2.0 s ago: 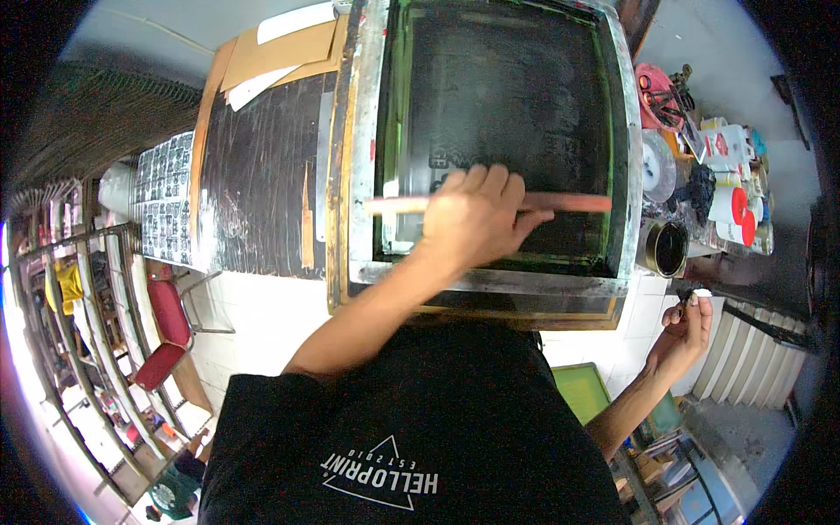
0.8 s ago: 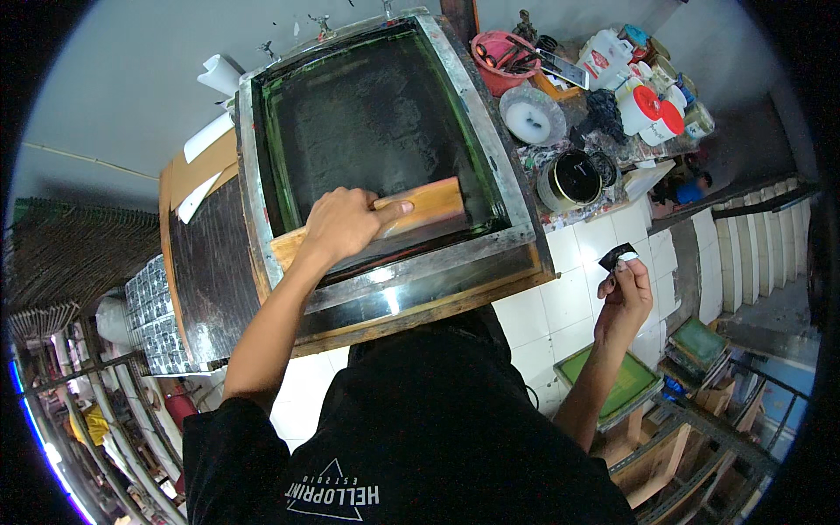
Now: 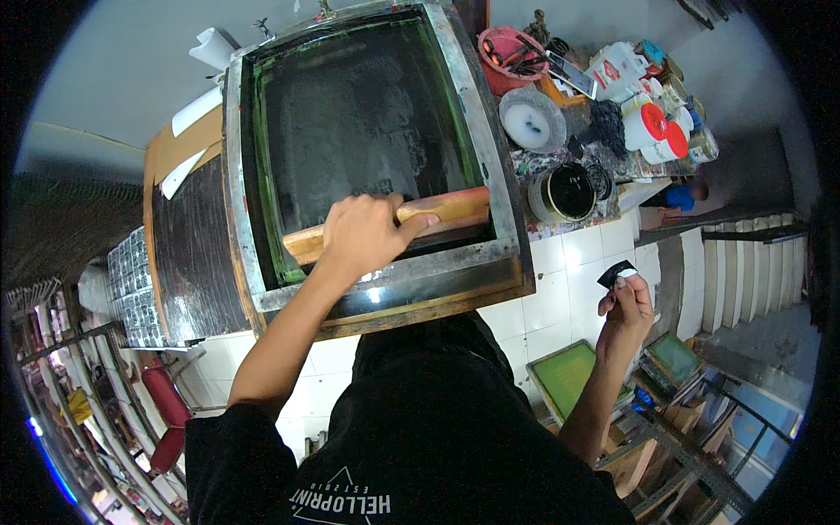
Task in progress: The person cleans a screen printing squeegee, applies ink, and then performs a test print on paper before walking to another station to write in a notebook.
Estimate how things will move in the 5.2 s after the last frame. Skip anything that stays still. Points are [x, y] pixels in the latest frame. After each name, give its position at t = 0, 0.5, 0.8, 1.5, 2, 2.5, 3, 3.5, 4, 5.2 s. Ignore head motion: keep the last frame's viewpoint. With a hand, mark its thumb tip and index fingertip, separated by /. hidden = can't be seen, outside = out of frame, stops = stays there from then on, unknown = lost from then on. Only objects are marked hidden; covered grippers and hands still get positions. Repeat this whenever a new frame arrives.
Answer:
wooden squeegee with black blade: [390, 226] [393, 220] [374, 176] [509, 116] [526, 217] [524, 234] [511, 235] [511, 215] [562, 135] [532, 108]
small ink-stained scraper card: [617, 274] [598, 264] [549, 235] [626, 222] [585, 232] [578, 203] [580, 184] [602, 193] [609, 167] [571, 207]
left hand: [434, 220]/[391, 221] [426, 203]/[391, 218] [374, 151]/[351, 183] [515, 77]/[506, 93] [557, 181]/[545, 193] [548, 196]/[530, 211] [530, 194]/[512, 210] [527, 174]/[513, 191] [571, 95]/[564, 103] [525, 80]/[518, 81]
right hand: [621, 281]/[623, 274] [603, 271]/[604, 262] [557, 239]/[559, 229] [631, 233]/[632, 225] [590, 245]/[596, 237] [586, 216]/[588, 208] [589, 190]/[587, 188] [607, 195]/[608, 197] [623, 173]/[620, 164] [580, 219]/[580, 209]

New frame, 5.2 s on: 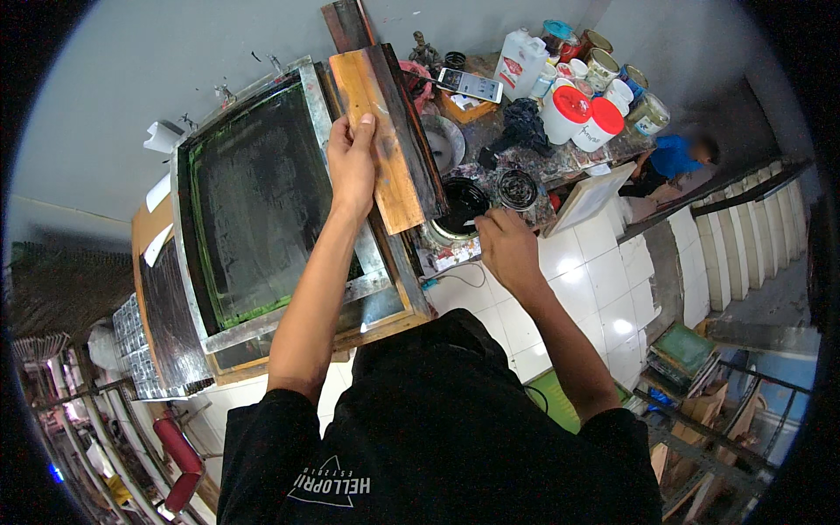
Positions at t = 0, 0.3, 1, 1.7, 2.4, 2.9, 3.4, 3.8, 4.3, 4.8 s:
wooden squeegee with black blade: [388, 138] [392, 143] [405, 138] [400, 131] [378, 146] [381, 146] [374, 137] [373, 137] [382, 139] [368, 142]
small ink-stained scraper card: [470, 223] [473, 237] [465, 192] [475, 218] [475, 231] [499, 219] [489, 201] [475, 202] stops
left hand: [369, 115]/[372, 116] [373, 122]/[376, 122] [385, 109]/[391, 116] [378, 102]/[383, 108] [361, 133]/[356, 126] [369, 147]/[360, 132] [370, 157]/[351, 137] [378, 165]/[353, 146] [396, 179]/[368, 155] [381, 179]/[353, 159]
right hand: [483, 233]/[481, 223] [487, 249]/[483, 242] [481, 204]/[475, 191] [490, 213]/[478, 203] [491, 240]/[482, 226] [504, 229]/[503, 228] [490, 211]/[492, 214] [480, 213]/[479, 215] [475, 204]/[474, 208] [475, 208]/[476, 211]

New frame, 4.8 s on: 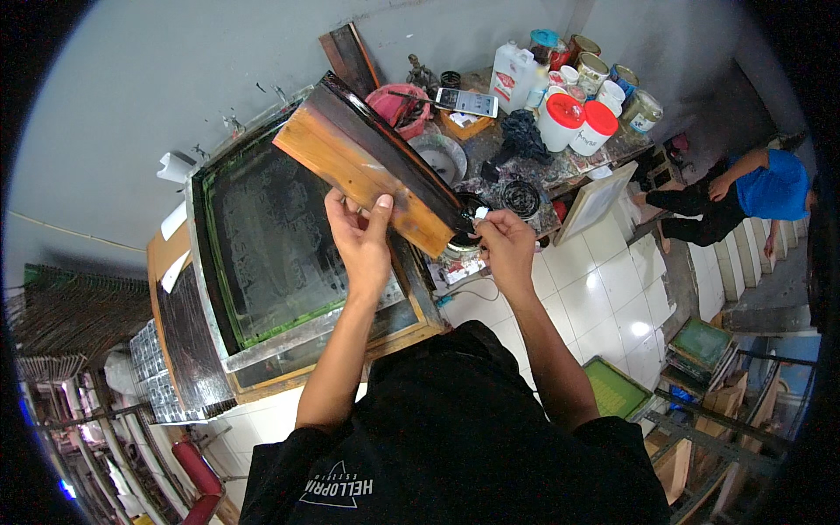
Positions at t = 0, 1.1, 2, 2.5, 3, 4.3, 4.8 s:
wooden squeegee with black blade: [373, 165] [379, 160] [376, 158] [386, 165] [397, 173] [359, 158] [367, 219]
small ink-stained scraper card: [476, 210] [499, 126] [467, 178] [453, 128] [454, 85] [469, 249] [501, 205]
left hand: [387, 199]/[361, 181] [394, 198]/[364, 174] [402, 206]/[367, 183] [408, 211]/[381, 188] [416, 214]/[388, 193] [371, 193]/[366, 177] [372, 218]/[384, 197]
right hand: [479, 220]/[480, 223] [506, 138]/[504, 141] [467, 185]/[470, 190] [456, 140]/[458, 145] [459, 102]/[463, 105] [488, 266]/[479, 253] [510, 213]/[507, 204]

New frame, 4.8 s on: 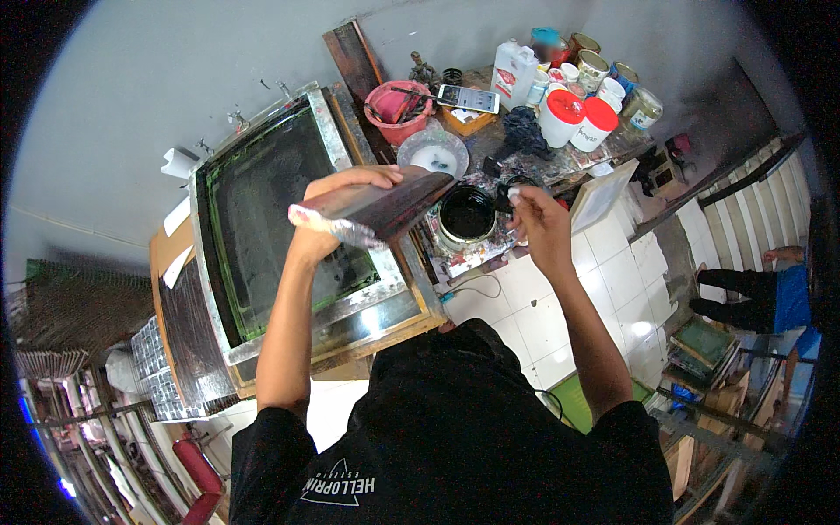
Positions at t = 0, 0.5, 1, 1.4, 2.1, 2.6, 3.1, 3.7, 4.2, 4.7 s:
wooden squeegee with black blade: [374, 206] [399, 217] [404, 228] [402, 226] [396, 225] [397, 204] [409, 200] [383, 139] [371, 5] [399, 53]
small ink-stained scraper card: [505, 197] [465, 191] [488, 155] [467, 163] [451, 178] [440, 219] [457, 227] [498, 214] [511, 230] [527, 236]
left hand: [379, 204]/[390, 185] [397, 206]/[408, 191] [403, 216]/[414, 203] [405, 218]/[412, 202] [398, 219]/[407, 199] [398, 208]/[407, 181] [399, 198]/[408, 177] [385, 151]/[390, 137] [373, 16]/[367, 11] [394, 67]/[395, 60]
right hand: [514, 205]/[511, 197] [478, 194]/[473, 191] [499, 159]/[494, 158] [478, 166]/[472, 165] [469, 171]/[463, 165] [455, 213]/[447, 208] [480, 228]/[463, 215] [523, 227]/[509, 211] [522, 232]/[519, 221] [535, 241]/[534, 228]

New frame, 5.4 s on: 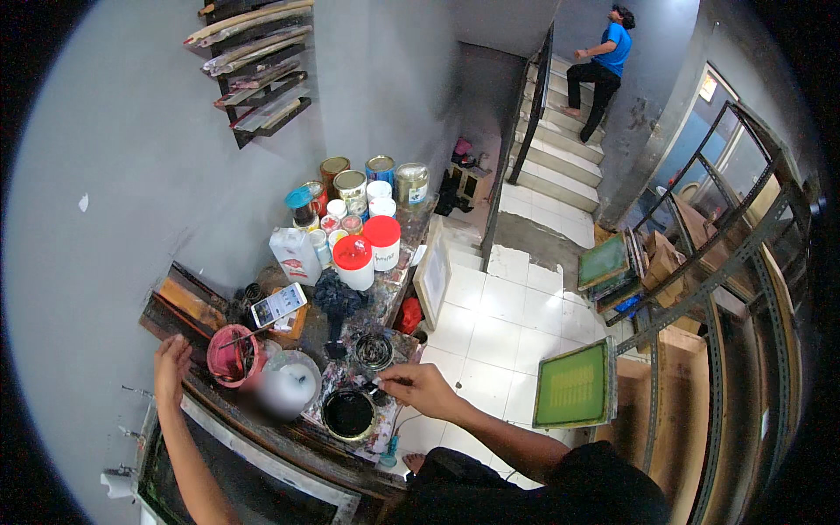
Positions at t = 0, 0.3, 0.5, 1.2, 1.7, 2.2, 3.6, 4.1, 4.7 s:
small ink-stained scraper card: [375, 390] [360, 399] [350, 405] [362, 393] [362, 398] [370, 433] [333, 421] [340, 405] [347, 387]
left hand: [178, 337]/[182, 338] [202, 472]/[210, 453] [271, 503]/[280, 482] [364, 476]/[381, 465] [351, 464]/[378, 446] [335, 457]/[364, 436] [384, 418]/[340, 439] [381, 412]/[330, 433] [379, 413]/[328, 432]
right hand: [386, 387]/[381, 379] [361, 393]/[355, 388] [361, 404]/[355, 399] [373, 395]/[368, 391] [366, 396]/[363, 392] [385, 426]/[373, 428] [331, 407]/[323, 414] [330, 407]/[325, 413] [351, 381]/[347, 380]

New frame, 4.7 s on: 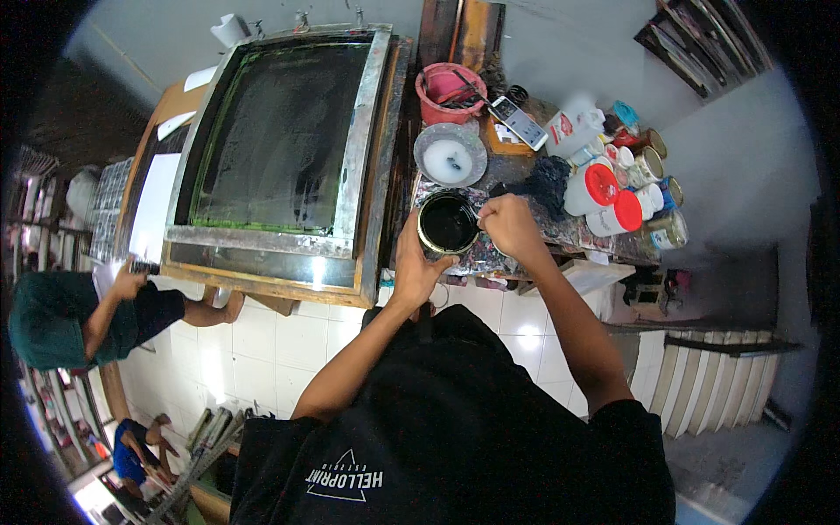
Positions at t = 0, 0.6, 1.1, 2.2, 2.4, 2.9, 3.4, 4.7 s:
small ink-stained scraper card: [478, 218] [488, 236] [477, 225] [472, 193] [463, 188] [474, 193] [474, 230] [447, 201]
left hand: [455, 259]/[418, 209] [447, 262]/[417, 217] [439, 267]/[431, 239] [440, 268]/[430, 233] stops
right hand: [487, 220]/[485, 216] [485, 246]/[486, 242] [482, 242]/[484, 233] [488, 198]/[488, 190] [477, 188]/[474, 182] [487, 201]/[483, 194] [481, 234]/[482, 228] [463, 199]/[457, 191]

